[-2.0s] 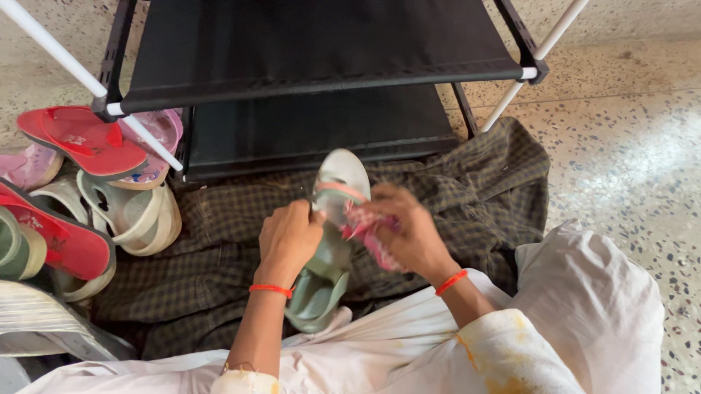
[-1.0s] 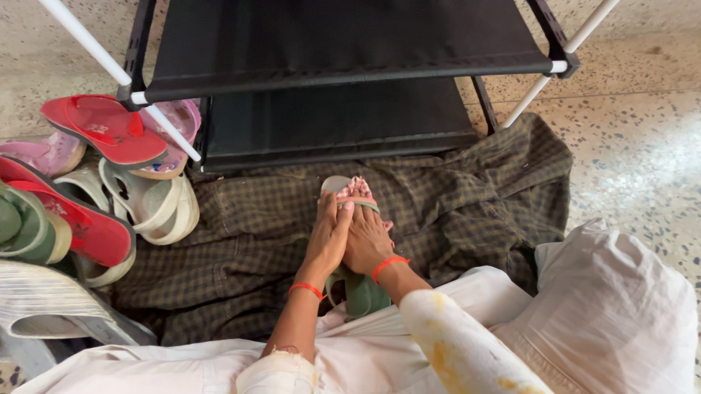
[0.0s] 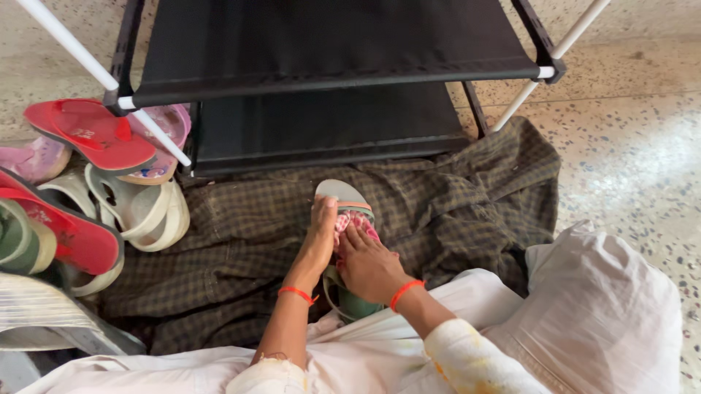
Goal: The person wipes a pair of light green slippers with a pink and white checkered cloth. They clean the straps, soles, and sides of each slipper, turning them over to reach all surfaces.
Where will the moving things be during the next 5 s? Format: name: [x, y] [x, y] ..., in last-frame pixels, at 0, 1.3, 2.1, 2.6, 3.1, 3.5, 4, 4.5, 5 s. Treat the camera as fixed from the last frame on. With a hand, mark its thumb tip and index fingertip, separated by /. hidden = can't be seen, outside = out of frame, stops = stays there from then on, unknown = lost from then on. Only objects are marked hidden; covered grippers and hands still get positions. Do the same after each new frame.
light green sandal: [348, 250] [354, 247] [351, 250] [354, 251] [351, 252] [367, 246] [342, 243] [338, 244] [341, 248]
pink and white checkered cloth: [355, 228] [362, 196] [358, 198] [383, 245] [371, 245] [385, 234] [412, 241] [380, 227] [389, 241]
left hand: [329, 200]/[322, 191] [345, 206]/[344, 195] [343, 211]/[347, 199] [348, 227]/[341, 204] [346, 237]/[318, 216] [349, 282]/[351, 217] [328, 224]/[323, 204] [387, 280]/[359, 218] [389, 284]/[374, 210]
right hand: [339, 264]/[342, 231] [340, 241]/[344, 206] [340, 240]/[339, 209] [384, 243]/[384, 236] [366, 231]/[367, 187] [383, 207]/[383, 198] [410, 214]/[411, 216] [390, 230]/[391, 214] [397, 251]/[390, 223]

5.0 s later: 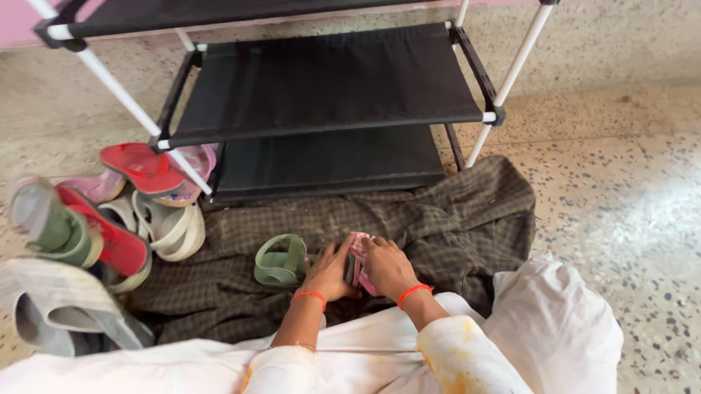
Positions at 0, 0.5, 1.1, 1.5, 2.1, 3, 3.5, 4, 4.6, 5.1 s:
light green sandal: [321, 260] [316, 263] [318, 248] [317, 245] [318, 250] [313, 257] [319, 251] [313, 252] [315, 253] [310, 261]
pink and white checkered cloth: [364, 258] [396, 226] [366, 213] [366, 201] [360, 189] [357, 216] [363, 241] [340, 209] [354, 204] [353, 217]
left hand: [360, 296]/[352, 231] [351, 303]/[348, 234] [363, 266]/[338, 216] [364, 262]/[340, 217] [364, 262]/[338, 219] [361, 264]/[345, 225] [371, 263]/[348, 217] [368, 260]/[343, 221] [364, 250]/[347, 220] [349, 250]/[350, 242]
right hand: [369, 267]/[366, 243] [406, 231]/[402, 204] [376, 214]/[367, 197] [370, 201]/[368, 184] [365, 191]/[363, 174] [349, 246]/[350, 218] [375, 261]/[370, 258] [357, 226]/[346, 202] [373, 216]/[360, 194] [371, 229]/[359, 209]

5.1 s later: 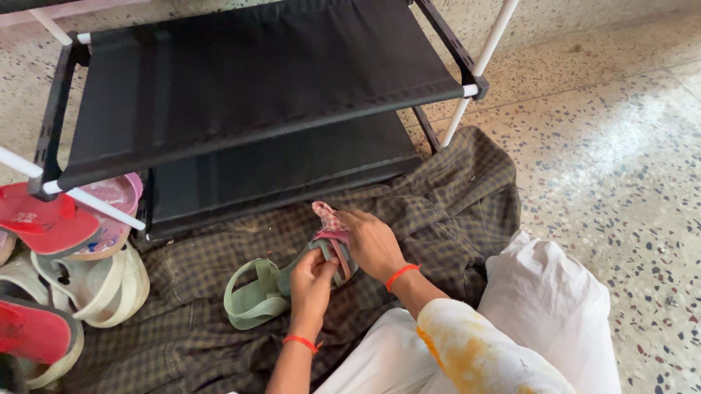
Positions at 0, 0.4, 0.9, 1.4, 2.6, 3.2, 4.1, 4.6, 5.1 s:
light green sandal: [291, 281] [292, 278] [297, 273] [302, 277] [296, 276] [297, 270] stops
pink and white checkered cloth: [332, 223] [328, 225] [348, 263] [351, 211] [326, 212] [346, 255] [332, 225] [328, 232] [329, 235]
left hand: [333, 260]/[331, 248] [333, 264]/[332, 246] [290, 247]/[332, 239] [315, 248]/[333, 242] [294, 237]/[339, 229] [295, 236]/[337, 230] [287, 242]/[328, 227] [279, 243]/[330, 229] [273, 246]/[323, 231]
right hand: [355, 233]/[338, 212] [346, 257]/[327, 241] [359, 302]/[344, 293] [379, 224]/[360, 201] [342, 242]/[327, 210] [361, 271]/[356, 259] [322, 245]/[317, 213] [320, 242]/[318, 209] [315, 249]/[305, 220]

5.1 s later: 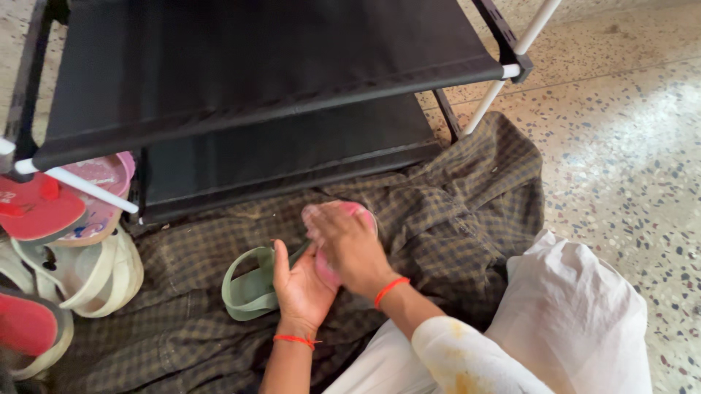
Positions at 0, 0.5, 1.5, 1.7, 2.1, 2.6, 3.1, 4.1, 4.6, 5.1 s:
light green sandal: [296, 266] [294, 265] [292, 267] [295, 270] [295, 272] [299, 270] [296, 275] [339, 277] [344, 281] [331, 277]
pink and white checkered cloth: [336, 231] [338, 226] [353, 273] [356, 225] [336, 223] [342, 224] [362, 214] [345, 224] [344, 225] [362, 198]
left hand: [275, 241]/[330, 225] [281, 240]/[334, 226] [276, 244]/[323, 228] [296, 246]/[333, 232] [329, 243]/[341, 234] [330, 242]/[341, 235] [285, 258]/[327, 236] [291, 236]/[281, 220] [316, 247]/[317, 209] [300, 256]/[301, 234]
right hand: [321, 246]/[310, 213] [342, 232]/[328, 206] [366, 291]/[351, 280] [377, 240]/[363, 207] [332, 241]/[323, 217] [339, 241]/[327, 218] [390, 218]/[373, 194] [378, 227]/[353, 204] [374, 222]/[348, 192] [404, 217]/[387, 172]

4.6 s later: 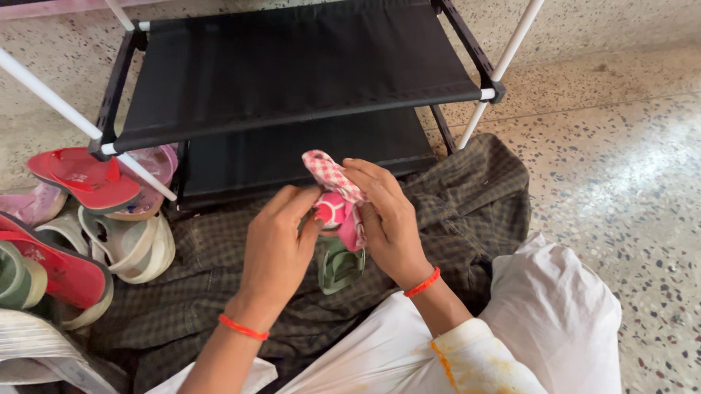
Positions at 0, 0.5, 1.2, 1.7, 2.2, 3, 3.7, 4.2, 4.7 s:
light green sandal: [337, 241] [327, 238] [322, 260] [328, 242] [344, 237] [331, 243] [322, 237] [329, 238] [327, 233]
pink and white checkered cloth: [340, 197] [353, 175] [305, 208] [352, 191] [368, 205] [366, 167] [363, 167] [356, 181] [354, 188]
left hand: [317, 214]/[320, 183] [305, 220]/[307, 203] [302, 228]/[307, 206] [314, 224]/[319, 210] [355, 246]/[345, 225] [332, 228]/[328, 215] [323, 216]/[318, 205] [330, 215]/[327, 207] [325, 210]/[320, 203]
right hand: [363, 197]/[343, 170] [385, 192]/[371, 154] [354, 219]/[321, 192] [390, 193]/[368, 174] [379, 165]/[369, 191] [398, 153]/[387, 122] [383, 186]/[373, 158] [371, 180]/[361, 149] [374, 185]/[356, 158]

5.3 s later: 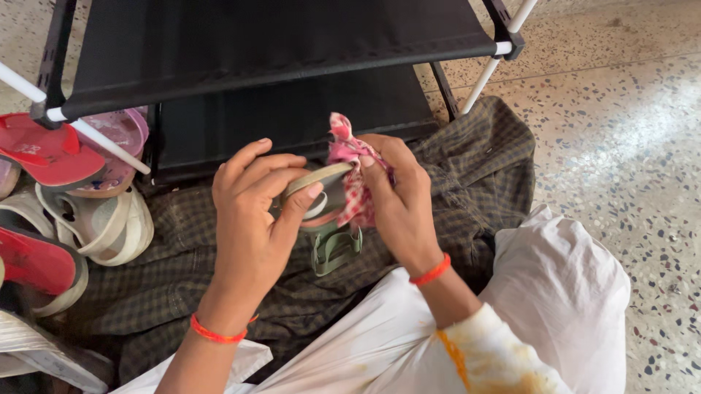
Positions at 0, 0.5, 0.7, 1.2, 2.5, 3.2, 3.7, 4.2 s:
light green sandal: [329, 213] [327, 213] [324, 224] [325, 217] [323, 218] [319, 215] [320, 228] [298, 217]
pink and white checkered cloth: [355, 166] [364, 166] [321, 166] [361, 153] [354, 161] [343, 178] [348, 188] [374, 160]
left hand: [318, 189]/[310, 177] [317, 192]/[308, 184] [311, 193]/[305, 181] [313, 190]/[307, 184] [311, 191]/[308, 187] [290, 188]/[298, 147] [285, 249]/[329, 195] [299, 194]/[275, 187]
right hand: [361, 156]/[353, 141] [373, 152]/[367, 137] [350, 181]/[336, 156] [381, 157]/[369, 132] [381, 171]/[363, 145] [363, 174]/[346, 149] [361, 183]/[348, 156] [392, 151]/[383, 125]

